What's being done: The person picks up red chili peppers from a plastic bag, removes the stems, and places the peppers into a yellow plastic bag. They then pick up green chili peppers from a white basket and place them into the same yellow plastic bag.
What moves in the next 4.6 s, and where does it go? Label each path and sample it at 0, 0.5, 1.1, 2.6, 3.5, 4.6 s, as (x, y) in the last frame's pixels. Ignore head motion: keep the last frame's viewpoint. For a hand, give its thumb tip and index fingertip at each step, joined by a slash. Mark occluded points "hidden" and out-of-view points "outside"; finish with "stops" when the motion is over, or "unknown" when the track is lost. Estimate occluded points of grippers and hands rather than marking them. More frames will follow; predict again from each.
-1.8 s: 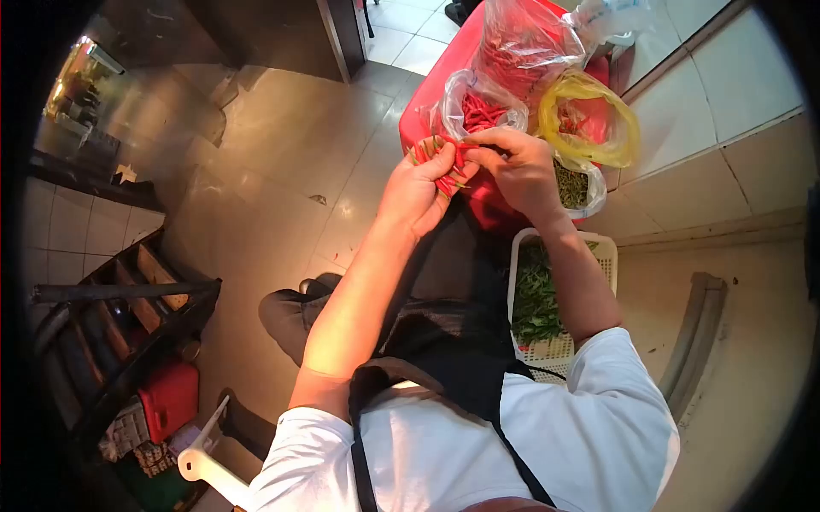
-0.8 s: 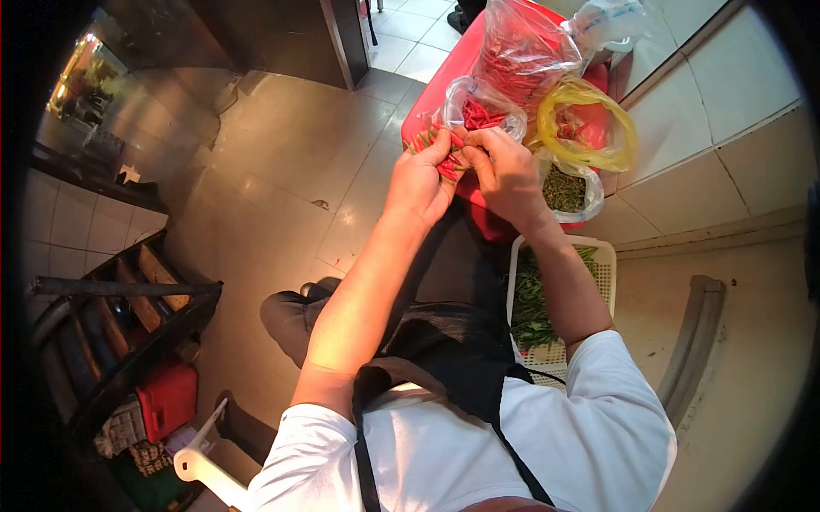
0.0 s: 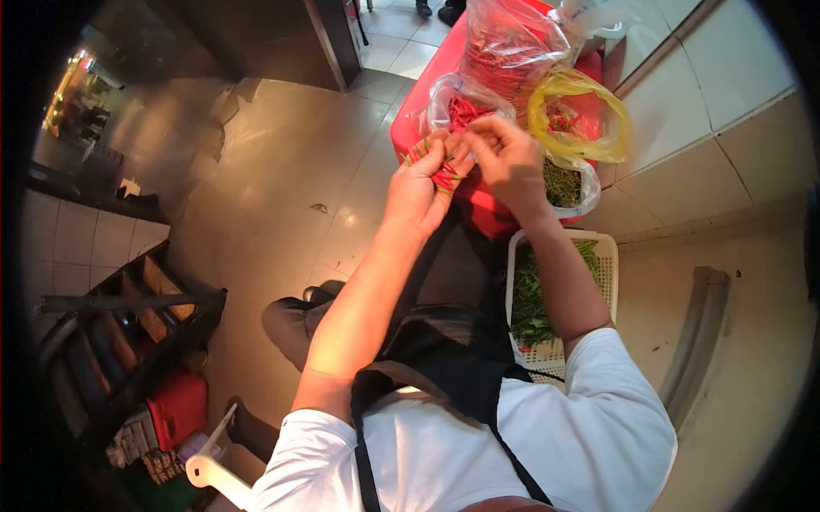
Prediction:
bunch of red chili peppers: (442, 166) (426, 169) (429, 188) (444, 197) (423, 182) (421, 182)
left hand: (432, 140)/(444, 132) (412, 138)/(435, 124) (457, 194)/(464, 151) (455, 186)/(453, 180) (409, 145)/(443, 149) (397, 147)/(425, 137)
right hand: (469, 136)/(474, 130) (450, 158)/(454, 143) (449, 178)/(450, 179) (491, 157)/(479, 164) (489, 116)/(489, 103) (436, 188)/(443, 174)

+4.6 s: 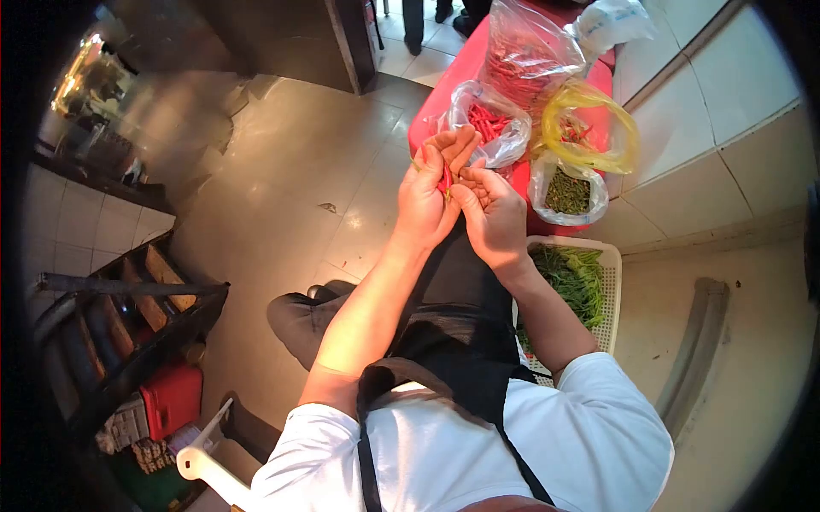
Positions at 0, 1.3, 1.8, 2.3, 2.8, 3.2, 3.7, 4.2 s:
bunch of red chili peppers: (445, 180) (440, 176) (436, 176) (436, 163) (441, 171) (468, 184) (465, 188) (499, 173)
left hand: (424, 145)/(451, 137) (414, 148)/(444, 134) (411, 139)/(444, 132) (423, 142)/(446, 132) (429, 141)/(443, 135) (498, 185)/(497, 177) (475, 177)/(475, 186) (494, 161)/(494, 171)
right hand: (458, 187)/(465, 174) (452, 169)/(452, 166) (470, 163)/(472, 160) (454, 173)/(458, 169) (553, 165)/(553, 160) (514, 179)/(510, 161) (491, 187)/(491, 180) (512, 169)/(505, 182)

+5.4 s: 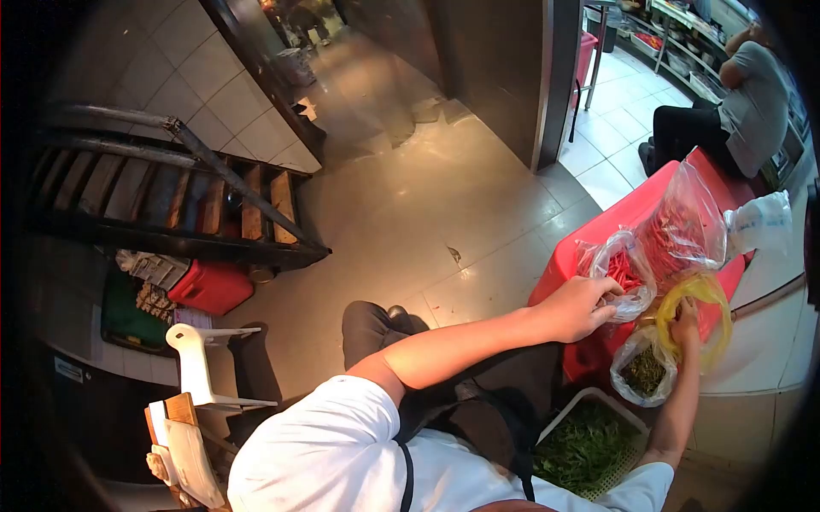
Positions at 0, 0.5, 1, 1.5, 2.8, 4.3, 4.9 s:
yellow plastic bag: (694, 320) (694, 320) (693, 320) (692, 325) (709, 338) (695, 321) (689, 324)
left hand: (615, 310)/(618, 292) (597, 325)/(604, 306) (573, 328)/(582, 311) (664, 361)/(668, 339) (704, 294)/(705, 297) (670, 341)/(685, 318) (656, 341)/(660, 330)
right hand: (669, 322)/(678, 297) (678, 318)/(686, 304) (687, 305)/(687, 304) (692, 324)/(698, 315) (695, 325)/(696, 317) (686, 329)/(692, 304) (696, 322)/(703, 309)

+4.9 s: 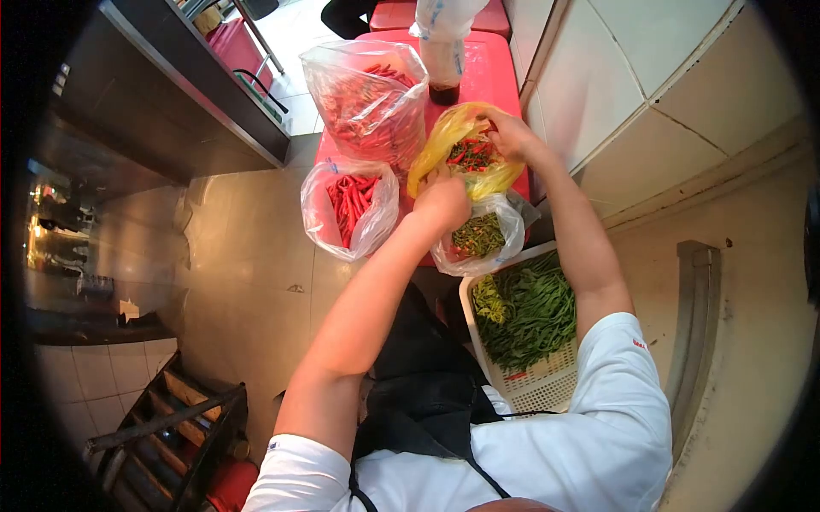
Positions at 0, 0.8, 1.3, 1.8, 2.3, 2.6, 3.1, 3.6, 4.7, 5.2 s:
bunch of red chili peppers: hidden (487, 132) (496, 130) (463, 137) (459, 151) (450, 147) (443, 150) (406, 232) (331, 289) (329, 284)
left hand: (459, 197)/(455, 181) (453, 202)/(453, 185) (457, 181)/(455, 163) (443, 114)/(461, 110) (440, 133)/(457, 118) (430, 135)/(447, 123) (423, 136)/(446, 129) (389, 209)/(410, 201) (318, 275)/(333, 269) (318, 274)/(331, 272)
right hand: (486, 134)/(480, 118) (481, 150)/(471, 121) (485, 137)/(484, 126) (454, 119)/(453, 107) (502, 92)/(470, 106) (511, 82)/(497, 93) (491, 187)/(480, 179) (419, 222)/(412, 207) (363, 230)/(367, 221) (316, 271)/(326, 262)

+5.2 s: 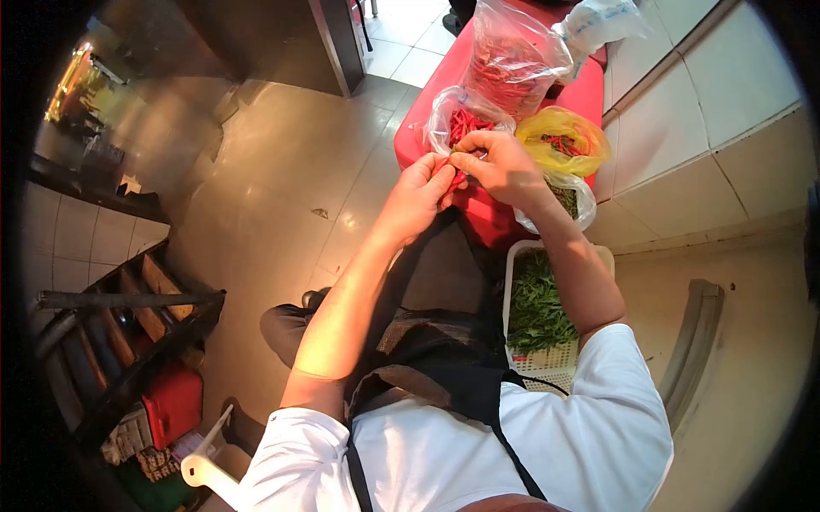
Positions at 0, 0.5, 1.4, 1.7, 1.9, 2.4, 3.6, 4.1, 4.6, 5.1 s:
bunch of red chili peppers: (455, 177) (454, 173) (472, 185) (457, 171) (449, 166) (443, 159) (445, 163) (437, 161) (429, 174) (425, 181)
left hand: (452, 162)/(459, 168) (449, 159)/(460, 165) (470, 168)/(479, 178) (447, 153)/(458, 158) (448, 159)/(452, 158) (453, 156)/(451, 149) (444, 144)/(450, 134) (436, 143)/(440, 133) (430, 149)/(436, 143) (427, 160)/(431, 153)
right hand: (456, 157)/(459, 157) (474, 150)/(477, 136) (501, 155)/(497, 148) (470, 163)/(471, 157) (463, 166)/(465, 159) (478, 158)/(475, 158) (497, 121)/(495, 116) (480, 105)/(480, 93) (485, 97)/(486, 95) (471, 133)/(469, 125)

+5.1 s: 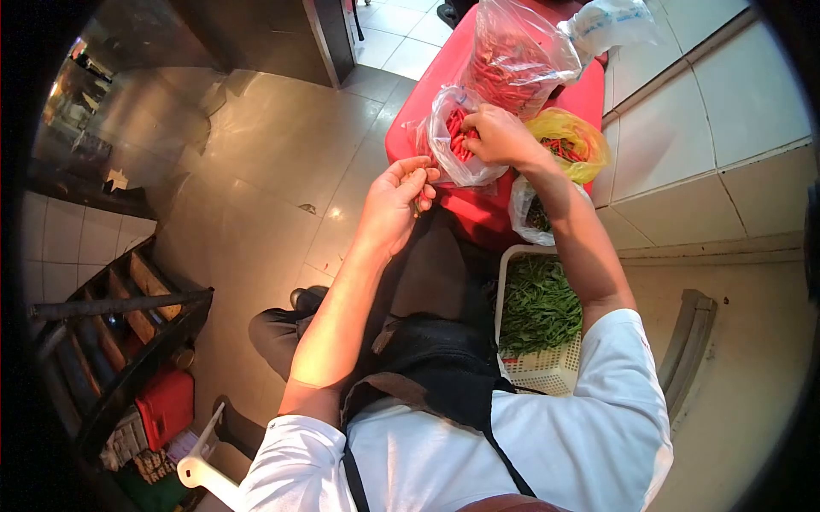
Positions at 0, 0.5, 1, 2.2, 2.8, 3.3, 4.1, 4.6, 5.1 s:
bunch of red chili peppers: (420, 192) (412, 194) (410, 197) (395, 215) (408, 217) (470, 214) (492, 223) (470, 235) (454, 222)
clear bag of green stems: (543, 211) (543, 211) (543, 211) (543, 211) (543, 211) (556, 202) (580, 197) (580, 197) (565, 201)
left hand: (423, 170)/(428, 161) (415, 169)/(421, 161) (415, 172)/(419, 163) (403, 184)/(407, 172) (408, 184)/(419, 174) (463, 193)/(481, 186) (476, 195)/(508, 193) (482, 216)/(489, 213) (453, 199)/(470, 189)
right hand: (470, 138)/(468, 129) (479, 119)/(482, 114) (486, 138)/(488, 130) (464, 128)/(466, 129) (550, 133)/(552, 136) (577, 191)/(570, 182) (522, 218)/(512, 196) (492, 207)/(492, 200) (570, 177)/(572, 173)

